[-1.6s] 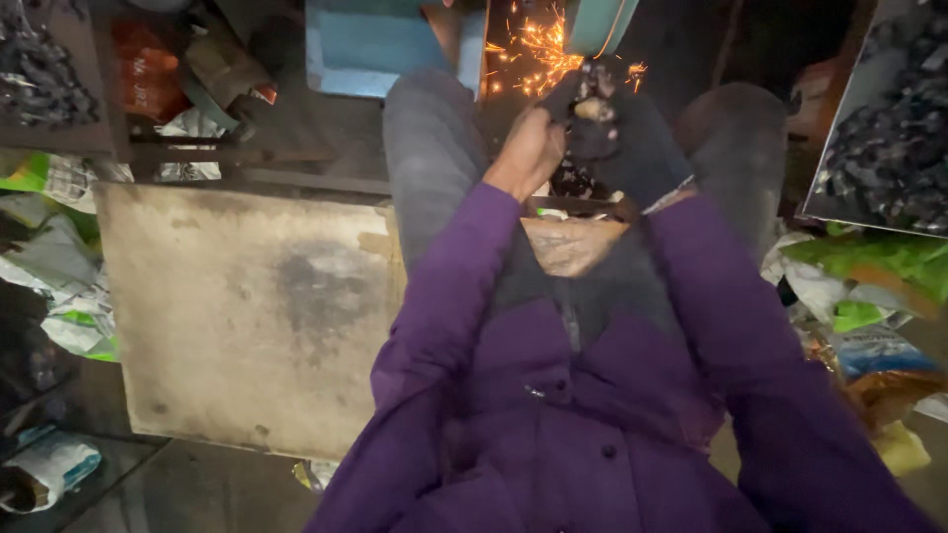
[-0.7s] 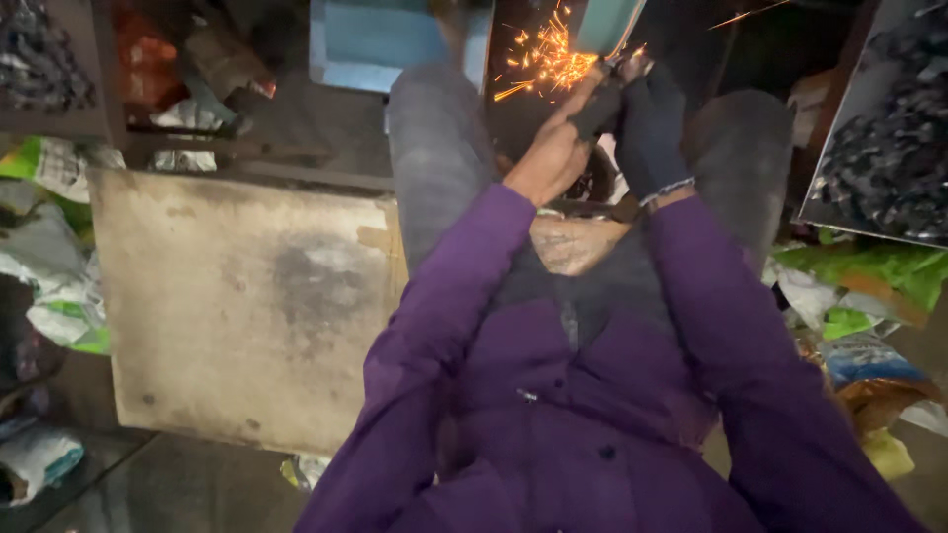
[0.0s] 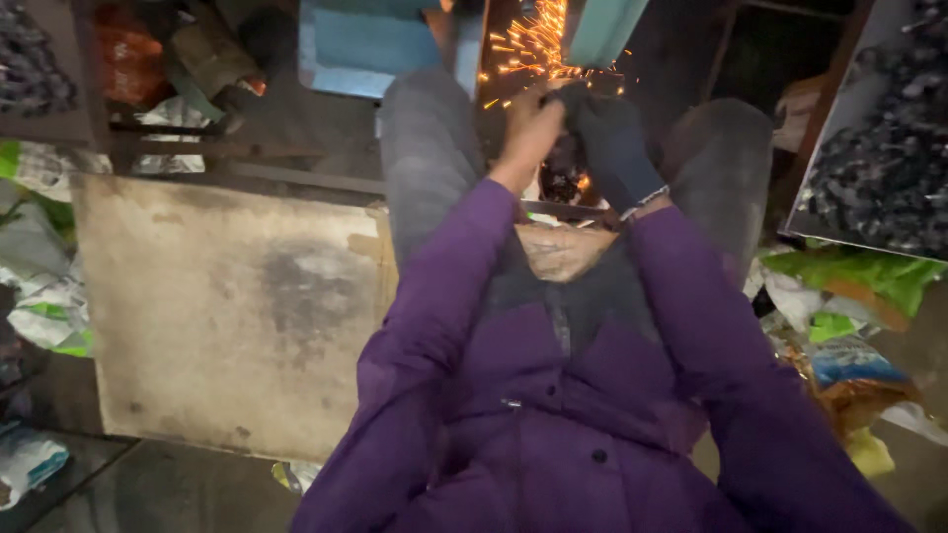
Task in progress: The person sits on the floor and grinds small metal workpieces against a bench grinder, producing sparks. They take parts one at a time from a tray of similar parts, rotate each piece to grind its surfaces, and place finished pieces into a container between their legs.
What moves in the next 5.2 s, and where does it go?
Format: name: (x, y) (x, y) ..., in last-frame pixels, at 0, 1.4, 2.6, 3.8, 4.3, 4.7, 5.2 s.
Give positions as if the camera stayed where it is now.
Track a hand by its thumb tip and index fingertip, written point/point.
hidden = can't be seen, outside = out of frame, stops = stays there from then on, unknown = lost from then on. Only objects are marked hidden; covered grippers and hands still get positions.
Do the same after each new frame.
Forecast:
small metal workpiece: hidden hidden (591, 92) (588, 95) (582, 97) (561, 81) (574, 124)
left hand: (561, 104)/(574, 90) (596, 194)/(630, 167) (559, 132)/(568, 101) (561, 118)/(571, 78) (563, 128)/(575, 89) (559, 102)/(570, 89) (550, 109)/(566, 100)
right hand: (573, 108)/(568, 115) (853, 60)/(873, 63) (591, 109)/(584, 101) (607, 91)/(590, 110) (580, 129)/(576, 122) (572, 109)/(563, 118) (567, 138)/(583, 115)

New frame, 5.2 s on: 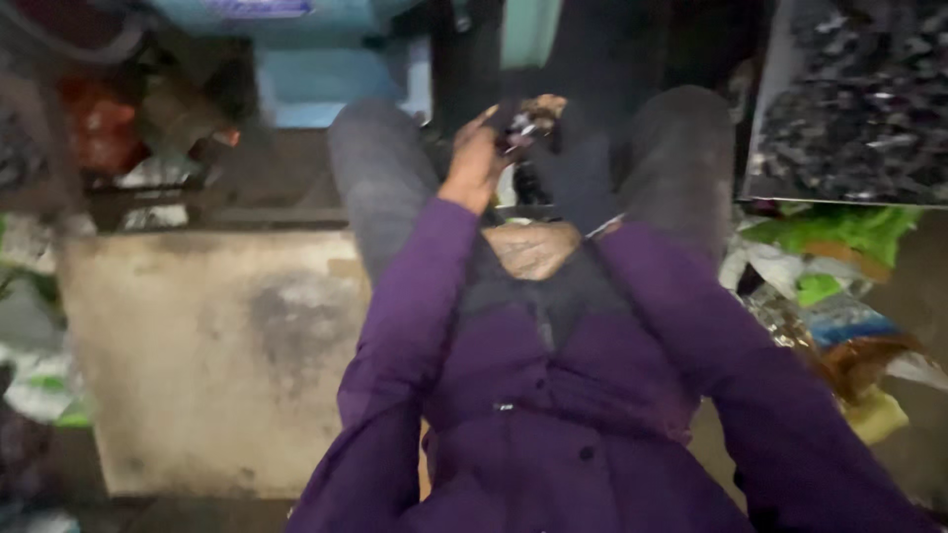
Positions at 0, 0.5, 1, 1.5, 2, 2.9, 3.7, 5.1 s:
small metal workpiece: (527, 124) (573, 96) hidden hidden hidden hidden hidden hidden
small metal workpiece: hidden hidden hidden (533, 144) (533, 88) (539, 93) (554, 80) (592, 86)
left hand: (505, 114)/(519, 104) (540, 145)/(555, 126) (541, 181)/(553, 151) (513, 140)/(509, 105) (518, 123)/(531, 110) (518, 111)/(534, 84) (531, 119)/(539, 86) (552, 139)/(564, 96)
right hand: (521, 138)/(532, 114) (602, 71)/(596, 80) (774, 8)/outside (536, 146)/(532, 152) (542, 103)/(532, 104) (544, 94)/(534, 106) (568, 82)/(554, 96) (608, 93)/(602, 80)

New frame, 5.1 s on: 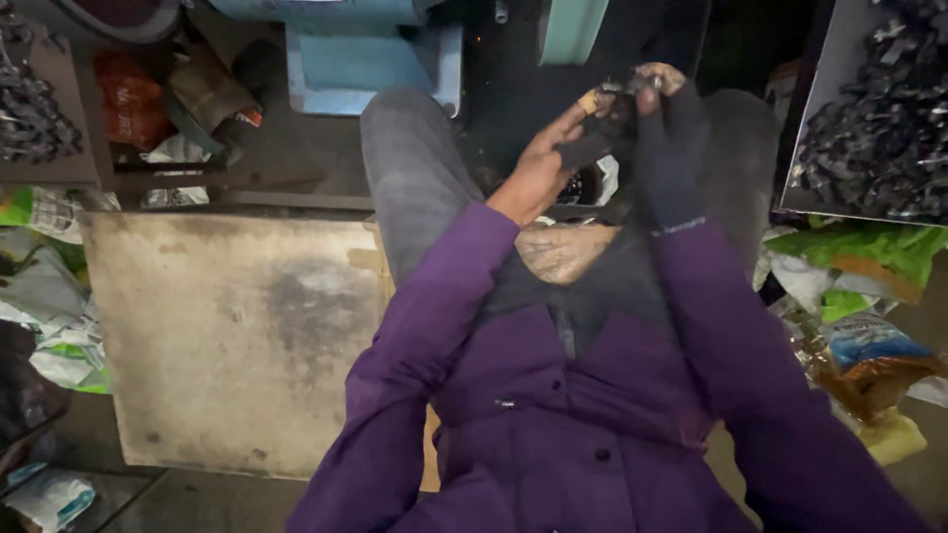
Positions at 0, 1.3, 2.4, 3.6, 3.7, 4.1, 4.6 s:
left hand: (583, 139)/(598, 95) (535, 206)/(552, 164) (522, 113)/(530, 102) (547, 131)/(557, 106) (550, 129)/(555, 100) (547, 113)/(568, 97) (548, 128)/(562, 91)
right hand: (647, 95)/(641, 81) outside (550, 144)/(537, 156) (572, 104)/(559, 106) (573, 109)/(564, 103) (572, 112)/(562, 124) (573, 112)/(570, 109)

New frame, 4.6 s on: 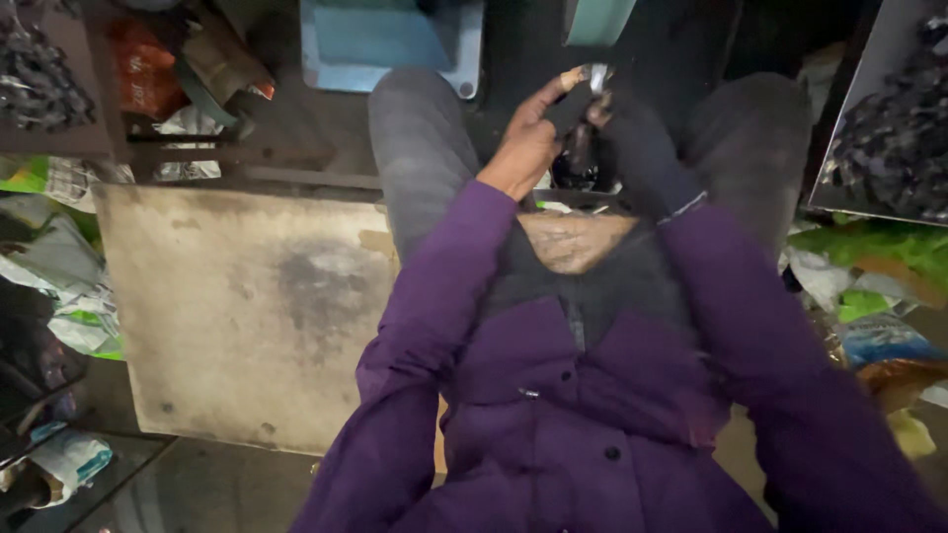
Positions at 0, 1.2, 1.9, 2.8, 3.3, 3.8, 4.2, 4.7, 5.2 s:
small metal workpiece: (598, 80) (582, 75) (612, 55) (616, 129) (615, 135) hidden hidden hidden hidden
small metal workpiece: hidden hidden hidden hidden hidden hidden hidden (807, 54) (560, 114)
left hand: (568, 112)/(585, 73) (567, 95)/(578, 78) (572, 108)/(589, 66) (582, 120)/(607, 124) (594, 124)/(619, 121) (612, 151)/(622, 137) (605, 152)/(612, 136) (591, 141)/(618, 117) (552, 114)/(558, 88)
right hand: (596, 97)/(593, 92) (581, 96)/(575, 110) (636, 43)/(622, 45) (617, 141)/(614, 115) (620, 154)/(631, 111) outside outside (835, 49)/(857, 0) (577, 126)/(562, 132)

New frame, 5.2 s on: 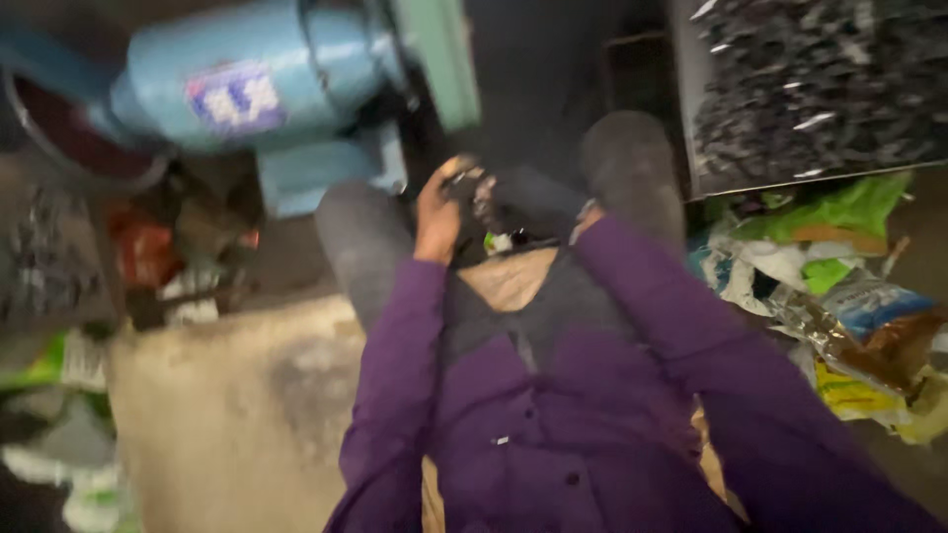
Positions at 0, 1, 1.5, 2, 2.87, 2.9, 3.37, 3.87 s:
small metal workpiece: (474, 182) (489, 154) (491, 151) (497, 135) (482, 144) (484, 150) (492, 165) (532, 133)
left hand: (471, 185)/(469, 164) (482, 173)/(488, 149) (483, 167)/(491, 141) (488, 175)/(485, 142) (474, 169)/(482, 148) (471, 172)/(481, 150) (473, 175)/(480, 157) (510, 182)/(514, 145)
right hand: (486, 186)/(478, 195) (492, 167)/(492, 163) (495, 148)/(489, 155) (501, 134)/(496, 146) (476, 169)/(480, 177) (478, 173)/(481, 180) (486, 166)/(485, 157) (540, 137)/(537, 124)

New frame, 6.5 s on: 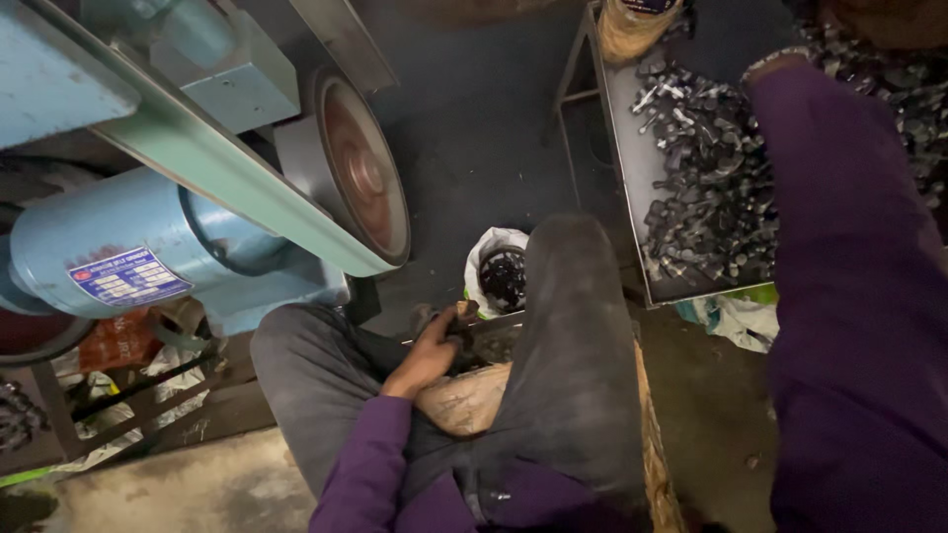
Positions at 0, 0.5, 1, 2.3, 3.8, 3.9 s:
small metal workpiece: hidden hidden hidden (418, 283) (431, 268) (425, 274)
left hand: (457, 339)/(457, 307) (455, 339)/(456, 310) (457, 339)/(464, 307) (410, 286)/(409, 264) (425, 270)/(434, 257) (424, 275)/(436, 265)

